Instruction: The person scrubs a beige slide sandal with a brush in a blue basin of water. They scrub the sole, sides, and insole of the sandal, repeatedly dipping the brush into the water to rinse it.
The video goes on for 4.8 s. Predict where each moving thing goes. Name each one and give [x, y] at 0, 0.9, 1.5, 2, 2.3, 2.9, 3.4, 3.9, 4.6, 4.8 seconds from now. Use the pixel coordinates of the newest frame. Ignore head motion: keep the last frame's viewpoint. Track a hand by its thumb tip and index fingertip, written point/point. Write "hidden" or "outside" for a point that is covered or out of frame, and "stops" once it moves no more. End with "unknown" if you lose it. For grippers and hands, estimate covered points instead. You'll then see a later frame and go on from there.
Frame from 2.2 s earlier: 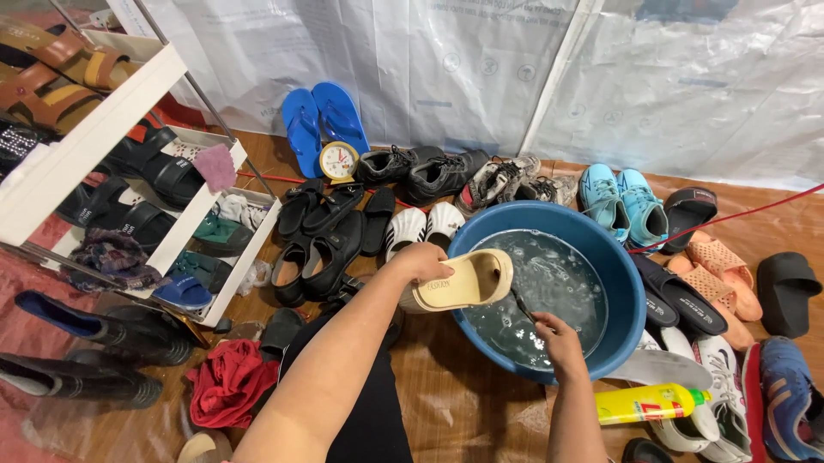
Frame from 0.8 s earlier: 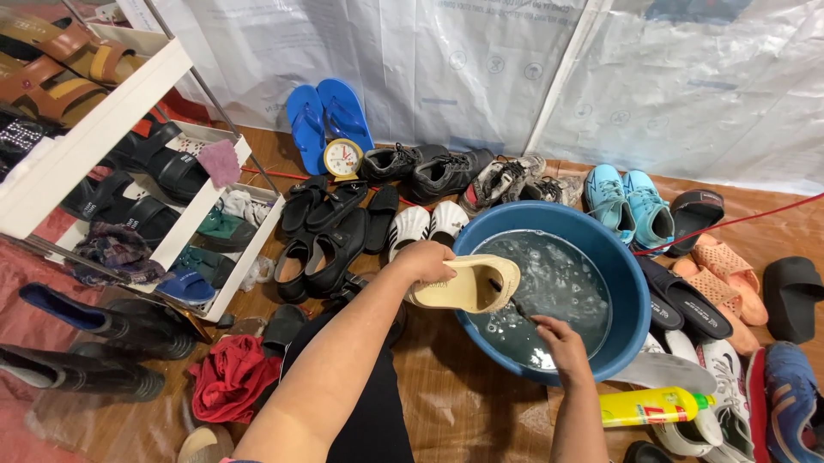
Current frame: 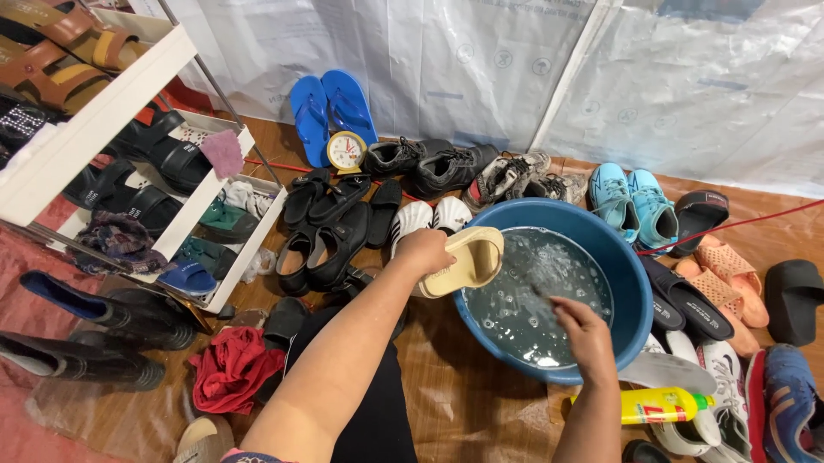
beige slide sandal: [463, 261] [495, 244] [504, 241] [495, 237] [483, 250] [494, 249] [493, 248] [485, 259] [502, 289] [507, 286]
dark thin scrubbing brush: [546, 297] [507, 276] [536, 277] [523, 288] [506, 269] [486, 245] [486, 247] [519, 257] [497, 277] [498, 279]
left hand: [450, 260]/[440, 247] [469, 272]/[470, 222] [470, 270]/[448, 247] [469, 248]/[474, 197] [470, 255]/[467, 183] [471, 256]/[462, 177] [466, 253]/[456, 175] [474, 264]/[479, 186] [494, 280]/[504, 249] [491, 289]/[511, 258]
right hand: [557, 312]/[553, 299] [507, 295]/[503, 286] [542, 290]/[540, 280] [530, 310]/[532, 301] [513, 310]/[516, 271] [495, 305]/[498, 270] [494, 301]/[497, 267] [520, 296]/[538, 266] [530, 297]/[540, 278] [510, 316]/[544, 267]

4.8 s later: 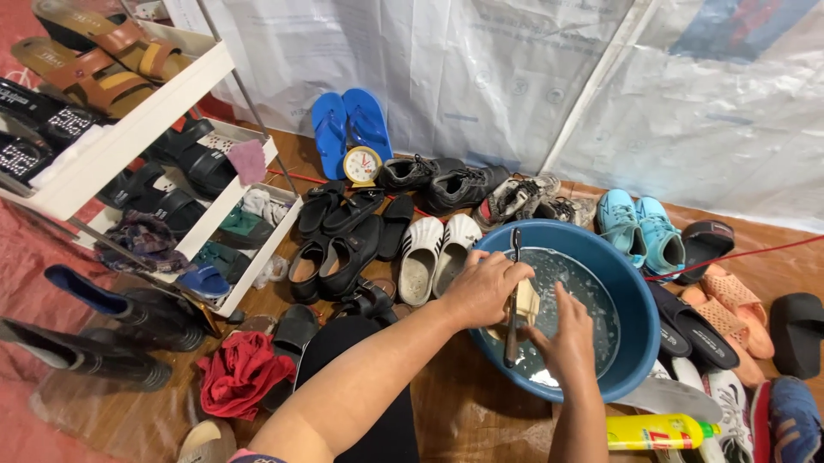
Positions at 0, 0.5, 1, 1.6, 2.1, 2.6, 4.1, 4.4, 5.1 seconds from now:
beige slide sandal: [521, 304] [535, 305] [550, 307] [549, 306] [547, 305] [551, 306] [592, 301] [591, 299] [615, 308]
dark thin scrubbing brush: [514, 296] [507, 287] [498, 265] [549, 286] [534, 276] [545, 280] [505, 258] [562, 286] [501, 279]
left hand: [505, 305]/[527, 276] [491, 312]/[520, 261] [490, 285]/[508, 273] [526, 300]/[547, 271] [518, 292]/[522, 267] [521, 296]/[528, 270] [492, 269]/[485, 265] [538, 296]/[549, 278] [485, 290]/[484, 289]
right hand: [522, 334]/[558, 287] [536, 332]/[563, 295] [547, 326]/[582, 308] [536, 324]/[569, 309] [539, 325]/[573, 309] [541, 317]/[577, 310] [595, 329]/[622, 314] [588, 325]/[615, 312] [610, 326]/[664, 317]

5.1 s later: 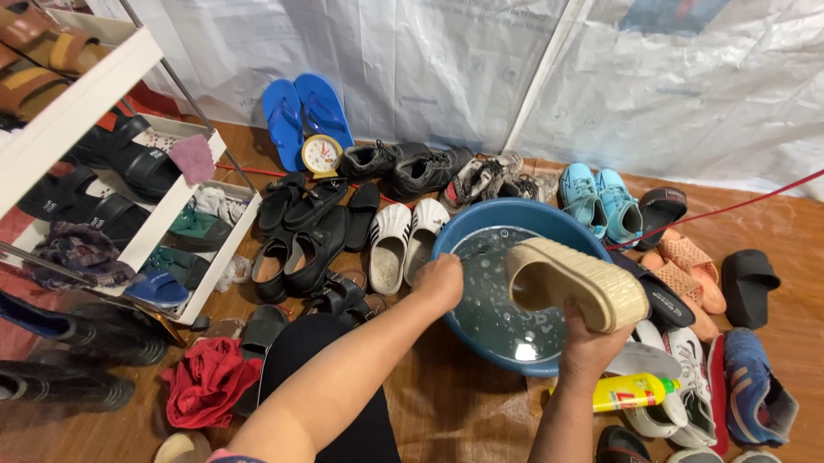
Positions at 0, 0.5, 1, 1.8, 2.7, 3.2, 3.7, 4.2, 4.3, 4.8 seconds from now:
beige slide sandal: [574, 283] [591, 295] [580, 287] [552, 281] [562, 284] [564, 284] [580, 288] [600, 292] [601, 292] [570, 288]
dark thin scrubbing brush: [466, 261] [476, 258] [485, 254] [540, 270] [521, 261] [494, 254] [474, 256] [489, 316] [491, 326] [562, 281]
left hand: [450, 274]/[450, 273] [457, 304]/[453, 301] [476, 260]/[474, 264] [502, 284]/[508, 271] [497, 272]/[510, 256] [468, 262]/[478, 256] [451, 267]/[454, 261] [468, 327]/[463, 327] [474, 320]/[470, 318] [522, 295]/[521, 301]
right hand: [570, 301]/[620, 288] [587, 312]/[630, 303] [573, 303]/[613, 300] [545, 301]/[586, 284] [563, 304]/[593, 292] [563, 304]/[597, 291] [583, 308]/[616, 299] [601, 313]/[640, 307] [600, 312]/[640, 305] [563, 308]/[604, 294]

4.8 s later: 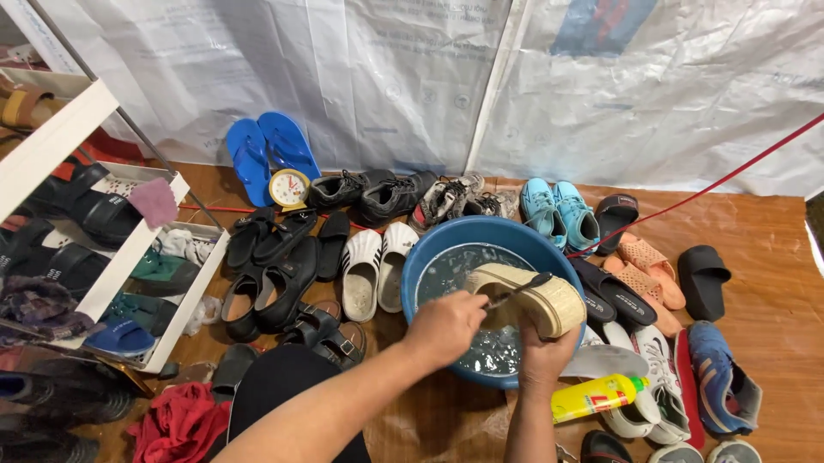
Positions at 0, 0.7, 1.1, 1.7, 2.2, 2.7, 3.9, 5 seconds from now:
beige slide sandal: [528, 298] [512, 297] [508, 297] [517, 297] [519, 296] [516, 294] [538, 300] [513, 298]
dark thin scrubbing brush: [515, 292] [451, 275] [503, 291] [449, 271] [463, 272] [505, 296] [446, 309] [483, 283]
left hand: [479, 309]/[479, 315] [430, 283]/[426, 290] [465, 304]/[466, 302] [435, 278]/[428, 287] [443, 283]/[440, 293] [468, 307]/[470, 306] [426, 311]/[422, 308] [455, 292]/[451, 303]
right hand: [523, 318]/[559, 301] [512, 320]/[548, 299] [500, 319]/[541, 297] [521, 321]/[553, 304] [523, 319]/[555, 303] [514, 315]/[550, 296] [545, 322]/[570, 307] [512, 321]/[546, 301]

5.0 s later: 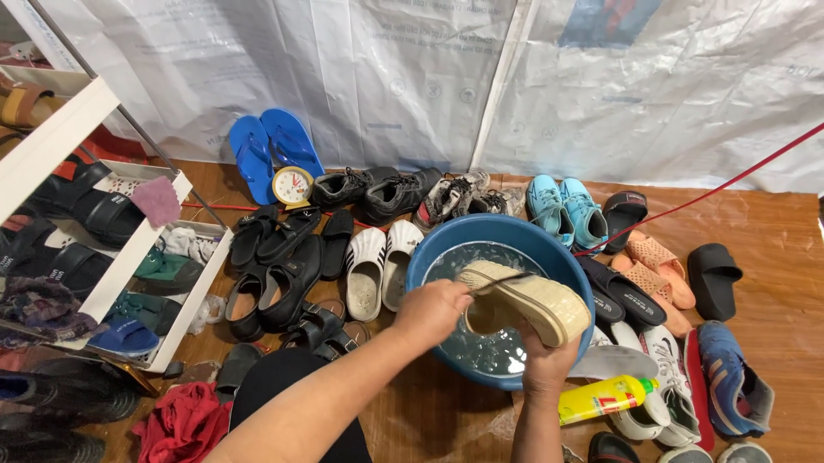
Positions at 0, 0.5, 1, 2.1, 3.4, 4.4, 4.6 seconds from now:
beige slide sandal: [525, 301] [533, 300] [539, 305] [543, 303] [560, 304] stops
dark thin scrubbing brush: [494, 286] [478, 274] [464, 271] [457, 273] [465, 276] [460, 269] [487, 282]
left hand: [466, 295]/[462, 306] [458, 285]/[449, 297] [450, 279]/[442, 291] [443, 279]/[434, 287] [449, 283]/[442, 295] [442, 285]/[438, 291] [465, 299]/[458, 304]
right hand: [524, 325]/[559, 305] [536, 327]/[566, 308] [546, 331]/[574, 309] [544, 326]/[575, 311] [571, 329]/[597, 319] [581, 323]/[594, 319] [576, 322]/[589, 320]

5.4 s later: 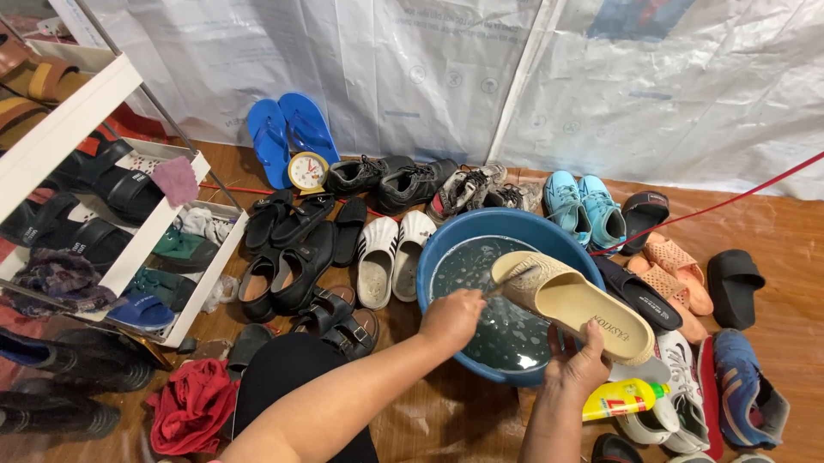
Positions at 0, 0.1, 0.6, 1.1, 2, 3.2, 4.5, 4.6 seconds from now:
beige slide sandal: [572, 305] [574, 309] [540, 296] [499, 291] [580, 274] [609, 305] [601, 302] [603, 302]
dark thin scrubbing brush: [500, 286] [478, 284] [501, 262] [508, 259] [481, 262] [536, 287] [514, 287] [533, 291]
left hand: [480, 300]/[474, 309] [464, 294]/[456, 306] [473, 287]/[463, 288] [474, 273]/[465, 268] [464, 284]/[464, 288] [519, 313]/[521, 302] [500, 315]/[498, 303] [511, 316]/[513, 304]
right hand: [595, 324]/[607, 328] [596, 328]/[607, 332] [537, 311]/[572, 307] [525, 332]/[547, 323] [620, 295]/[647, 293] [640, 326]/[679, 315] [649, 318]/[679, 316] [651, 317]/[679, 316]

